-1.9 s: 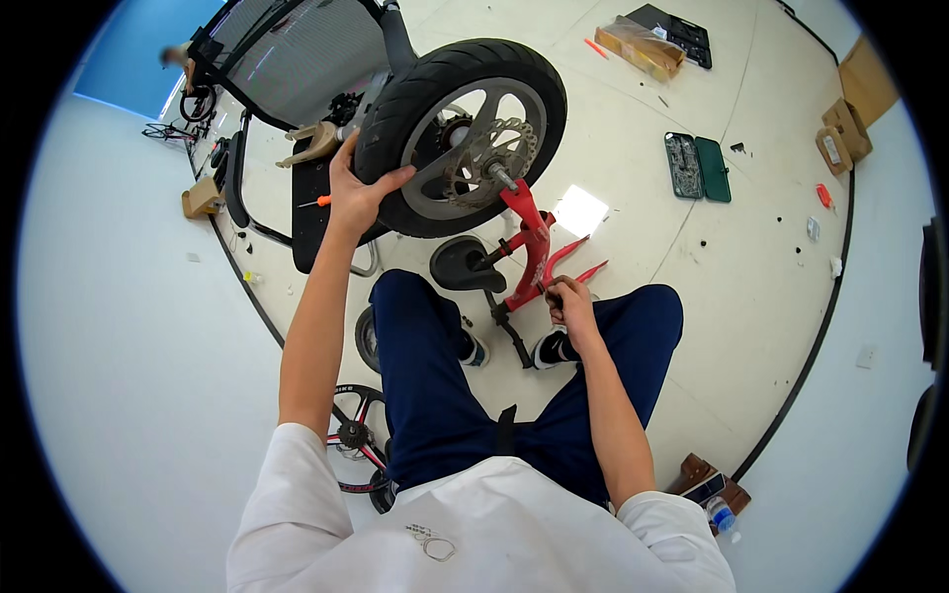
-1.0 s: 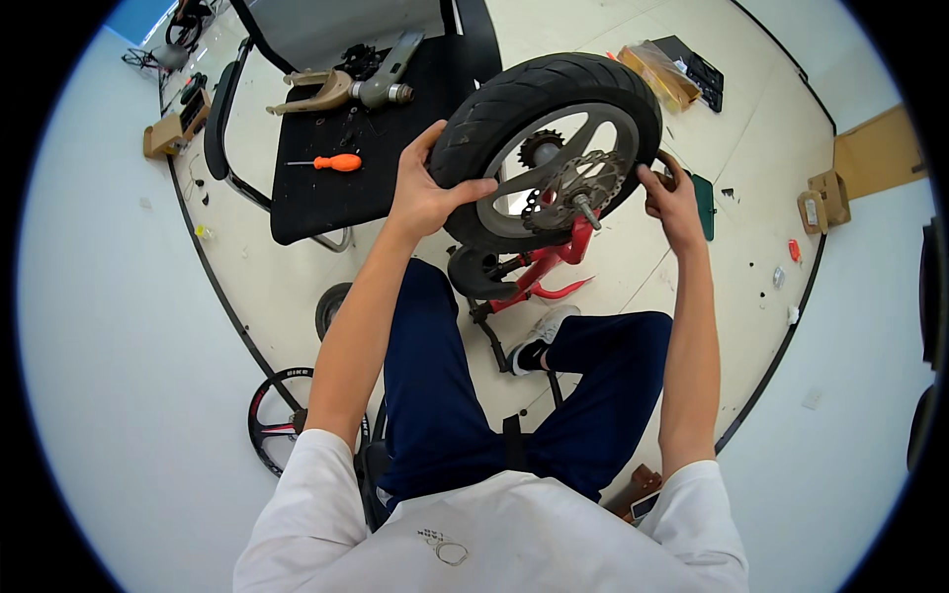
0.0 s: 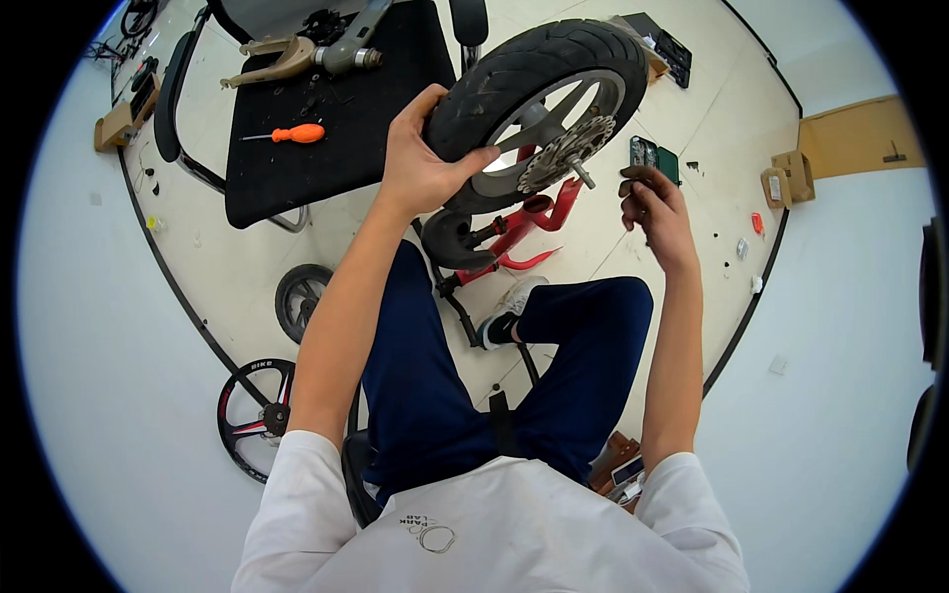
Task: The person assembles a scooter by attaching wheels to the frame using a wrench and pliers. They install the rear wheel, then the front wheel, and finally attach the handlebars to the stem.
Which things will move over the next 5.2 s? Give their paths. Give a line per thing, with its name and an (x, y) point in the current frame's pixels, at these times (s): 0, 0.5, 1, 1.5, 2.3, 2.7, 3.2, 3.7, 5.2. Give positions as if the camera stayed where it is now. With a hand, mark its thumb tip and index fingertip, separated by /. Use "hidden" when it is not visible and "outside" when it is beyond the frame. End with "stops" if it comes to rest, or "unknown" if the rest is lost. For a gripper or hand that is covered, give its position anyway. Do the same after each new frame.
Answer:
small black-tired wheel with brake disc: (537, 119) (562, 126) (608, 202) (608, 198) (582, 168) (563, 137) (564, 134) (571, 128) (599, 132)
red bike frame with saddle: (522, 228) (522, 228) (522, 228) (522, 228) (522, 228) (522, 228) (522, 228) (522, 228) (531, 249)
left hand: (495, 156)/(469, 105) (517, 176)/(493, 138) (537, 230)/(532, 180) (540, 229)/(537, 178) (507, 201)/(504, 149) (516, 164)/(508, 109) (524, 158)/(511, 103) (529, 155)/(521, 99) (563, 156)/(622, 74)
right hand: (637, 184)/(622, 175) (594, 193)/(608, 204) (648, 275)/(667, 242) (639, 271)/(655, 249) (594, 232)/(608, 232) (591, 199)/(605, 211) (591, 191)/(604, 198) (592, 189)/(606, 200) (546, 188)/(572, 177)

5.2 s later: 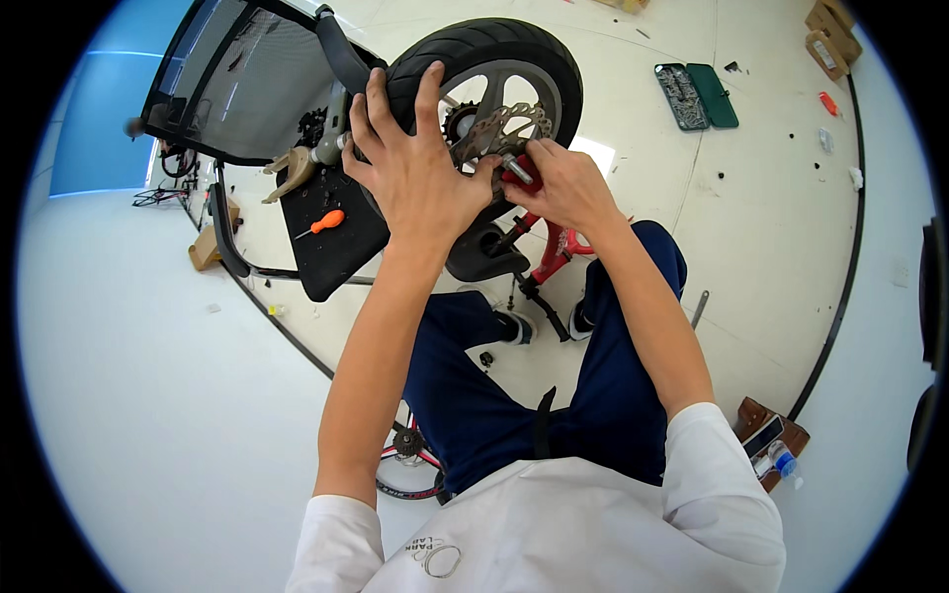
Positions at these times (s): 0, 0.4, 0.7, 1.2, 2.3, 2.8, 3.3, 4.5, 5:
small black-tired wheel with brake disc: (482, 122) (489, 120) (498, 121) (497, 117) (498, 133) (511, 131) (487, 123) (503, 132) (503, 132)
red bike frame with saddle: (552, 240) (556, 244) (558, 251) (560, 253) (554, 235) (554, 238) (558, 218) stops
left hand: (482, 157)/(440, 66) (490, 160)/(431, 68) (518, 159)/(437, 59) (510, 158)/(429, 52) (470, 126)/(426, 97) (474, 130)/(432, 98) (461, 144)/(414, 120) (379, 395)/(376, 388) (308, 362)/(311, 360)
right hand: (510, 185)/(533, 161) (508, 185)/(531, 165) (509, 191)/(530, 169) (506, 190)/(527, 167) (547, 202)/(577, 195) (547, 189)/(565, 178) (517, 276)/(518, 257) (533, 326)/(539, 321) (495, 341)/(515, 331)

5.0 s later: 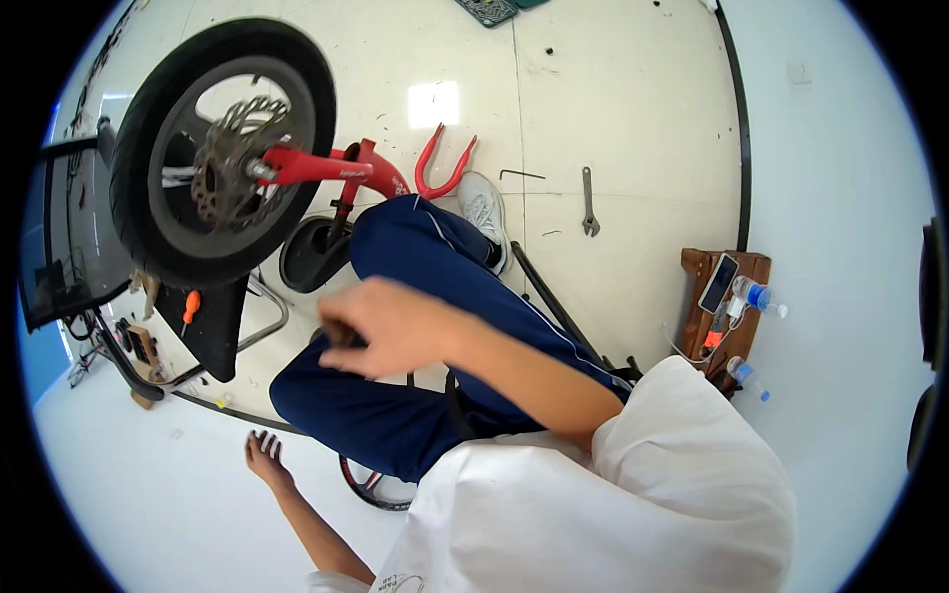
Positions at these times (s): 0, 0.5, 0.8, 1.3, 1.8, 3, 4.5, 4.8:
small black-tired wheel with brake disc: (224, 153) (215, 146) (212, 122) (205, 167) (205, 167) (307, 222) (329, 267) (328, 298)
adjustable wrench: (589, 202) (601, 214) (603, 211) (584, 162) (389, 315) (581, 305) hidden hidden
left hand: (249, 435)/(253, 430) (114, 362)/(112, 317) (142, 267)/(137, 251) (252, 314)/(228, 305) (326, 228)/(350, 205) (334, 318)/(264, 293) (335, 369)/(277, 332) (333, 409)/(277, 375)
right hand: (333, 359)/(351, 337) (594, 220)/(612, 220) (594, 209)/(604, 209) (578, 153)/(585, 160) (424, 341)/(394, 304) (500, 234)/(517, 210) (571, 227)/(561, 197) (572, 243)/(565, 215)

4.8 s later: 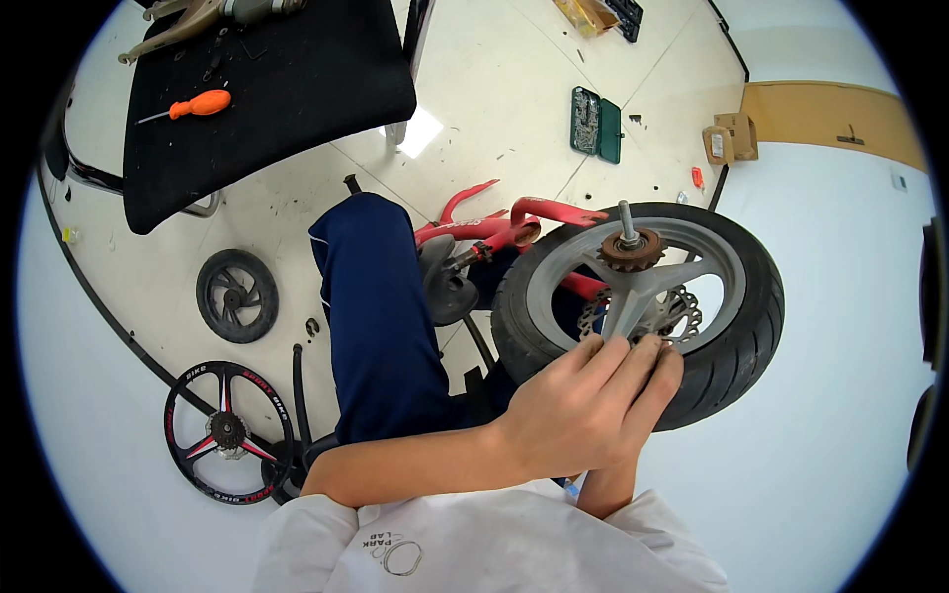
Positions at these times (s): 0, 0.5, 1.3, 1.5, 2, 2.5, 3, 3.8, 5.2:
small black-tired wheel with brake disc: (638, 311) (632, 307) (660, 280) (668, 283) (693, 319) (637, 312) (534, 276) (545, 272) (551, 284)
adjustable wrench: hidden hidden (624, 333) (646, 340) (656, 301) (628, 296) (593, 286) (615, 292) (622, 251)
left hand: (637, 384)/(663, 347) (634, 375)/(654, 328) (609, 313)/(624, 255) (621, 310)/(623, 261) (631, 337)/(641, 281) (581, 312)/(541, 216) (471, 245)/(418, 156) (498, 229)/(435, 132) (518, 236)/(465, 133)
right hand: (636, 344)/(627, 327) (634, 336)/(625, 322) (627, 311)/(617, 314) (639, 328)/(629, 329) (641, 310)/(640, 294) (617, 310)/(610, 291) (582, 301)/(573, 272) (604, 302)/(592, 285) (586, 274)/(571, 246)

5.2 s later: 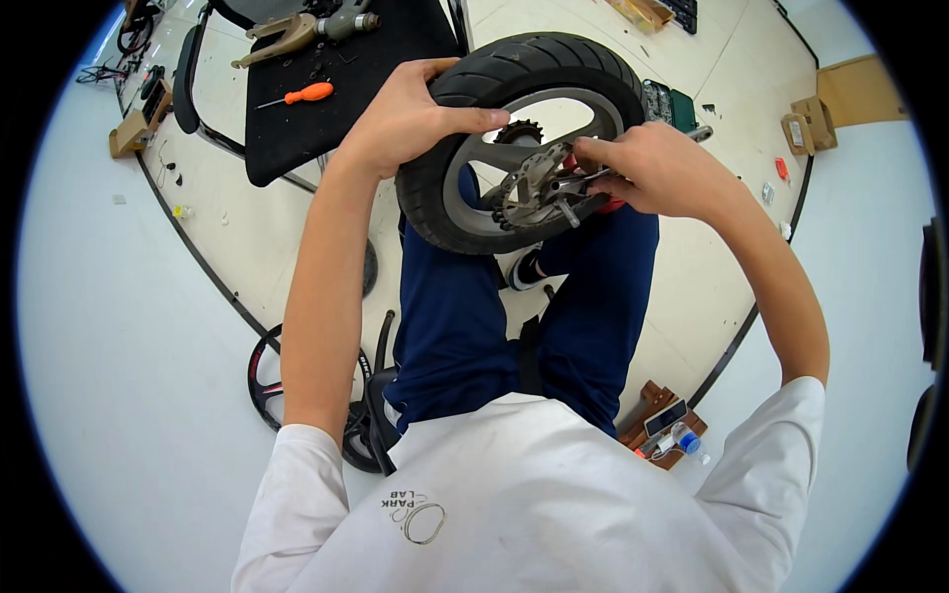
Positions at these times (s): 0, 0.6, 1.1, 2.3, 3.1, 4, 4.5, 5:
small black-tired wheel with brake disc: (522, 144) (521, 139) (543, 108) (356, 289) (357, 280) stops
red bike frame with saddle: (605, 203) (605, 203) (605, 203) (605, 203) (605, 203) (540, 202) (581, 205) (593, 204)
adjustable wrench: (630, 160) (601, 196) (630, 267) (687, 175) (704, 165) (653, 192) (624, 198) (621, 220)
black and red three-spoke rim: (304, 380) (304, 380) (304, 380) (304, 380) (304, 380) (251, 360) (291, 44) (609, 44)
left hand: (504, 124)/(478, 79) (488, 119)/(456, 72) (503, 142)/(471, 95) (368, 276)/(347, 282) (293, 424)/(282, 437) (226, 408)/(227, 423) (98, 262)/(89, 257) (389, 6)/outside
right hand: (602, 184)/(583, 160) (586, 203)/(602, 202) (600, 278)/(618, 263) (661, 158)/(670, 161) (682, 151)/(695, 164) (632, 187)/(638, 182) (620, 187)/(620, 189) (612, 206)/(609, 207)

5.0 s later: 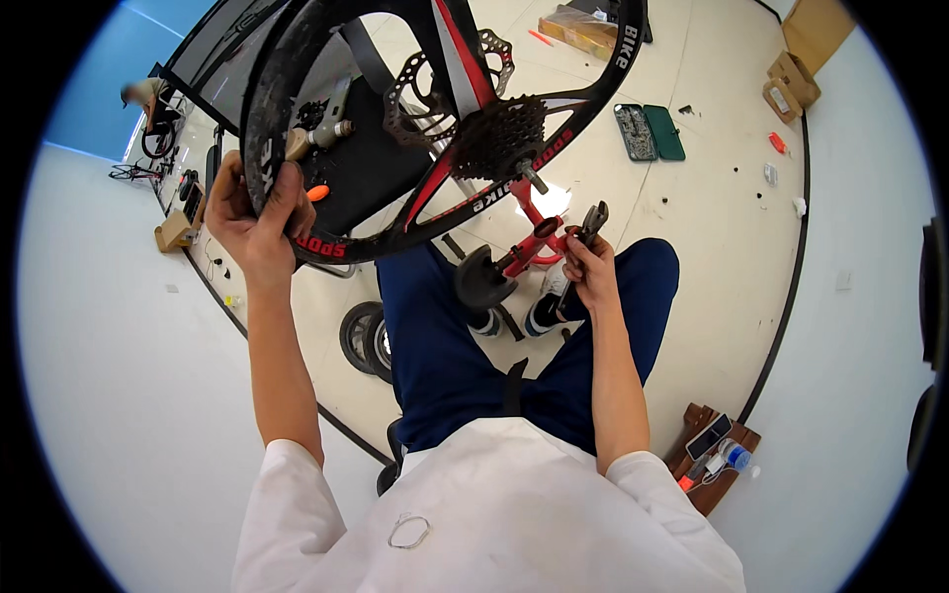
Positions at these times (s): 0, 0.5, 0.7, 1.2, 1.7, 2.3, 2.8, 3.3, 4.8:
red bike frame with saddle: (534, 242) (532, 242) (530, 240) (526, 260) (528, 260) (531, 248) (531, 238) (533, 229) (564, 198)
adjustable wrench: (583, 249) (577, 246) (574, 245) (578, 250) (576, 248) (575, 249) (580, 232) (578, 224) (620, 191)
black and red three-spoke rim: (460, 111) (386, 109) (418, 124) (518, 157) (538, 165) (531, 164) (518, 152) (268, 188) (350, 439)
left hand: (284, 167)/(277, 159) (145, 223)/(152, 225) (172, 217)/(178, 219) (376, 192)/(348, 195) (441, 191)/(416, 193) (445, 179)/(420, 184) (451, 153)/(424, 157) (135, 303)/(133, 293) (330, 449)/(327, 455)
right hand: (570, 239)/(569, 240) (564, 231)/(567, 236) (562, 230)/(566, 237) (563, 235)/(565, 239) (563, 236)/(566, 243) (568, 229)/(572, 239) (559, 230)/(564, 226) (557, 217)/(565, 218) (614, 165)/(610, 169)

